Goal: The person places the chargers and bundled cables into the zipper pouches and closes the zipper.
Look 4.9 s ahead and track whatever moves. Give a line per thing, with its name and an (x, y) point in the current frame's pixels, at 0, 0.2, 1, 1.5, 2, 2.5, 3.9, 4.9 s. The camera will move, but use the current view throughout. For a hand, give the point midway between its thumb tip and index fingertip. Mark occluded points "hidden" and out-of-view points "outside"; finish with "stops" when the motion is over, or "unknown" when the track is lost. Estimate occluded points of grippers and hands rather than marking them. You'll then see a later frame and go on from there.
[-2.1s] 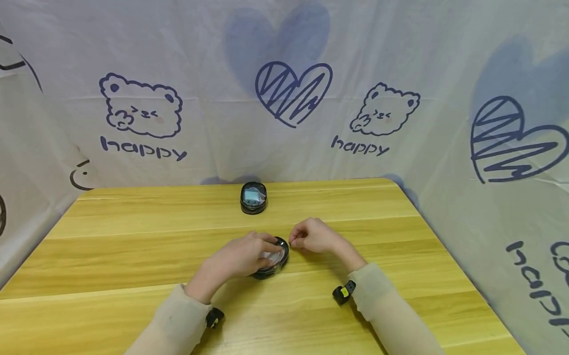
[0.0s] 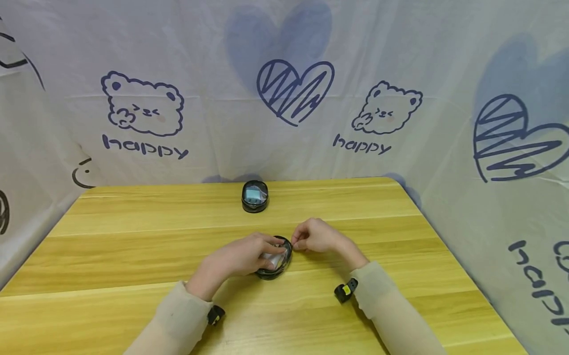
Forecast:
left hand: (279, 254) (279, 254) (279, 256) (279, 257) (279, 256) (280, 256) (265, 250) (272, 248)
right hand: (291, 243) (292, 246) (289, 241) (291, 245) (292, 249) (291, 249) (280, 248) (287, 244)

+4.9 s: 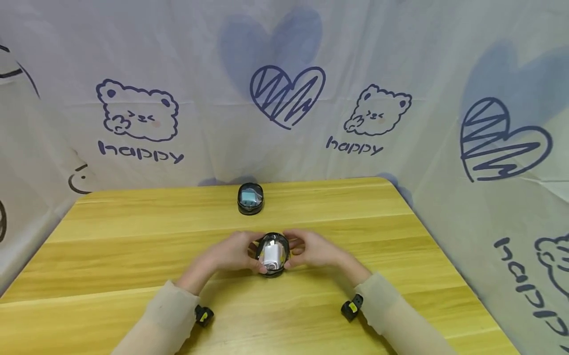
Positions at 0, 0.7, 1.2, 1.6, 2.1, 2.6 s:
black zipper pouch with white charger inside: (273, 254) (278, 241) (283, 225) (287, 214) (288, 203) (287, 200)
left hand: (268, 249) (274, 237) (280, 221) (283, 210) (282, 200) (282, 197)
right hand: (282, 245) (284, 234) (288, 220) (292, 209) (292, 199) (293, 196)

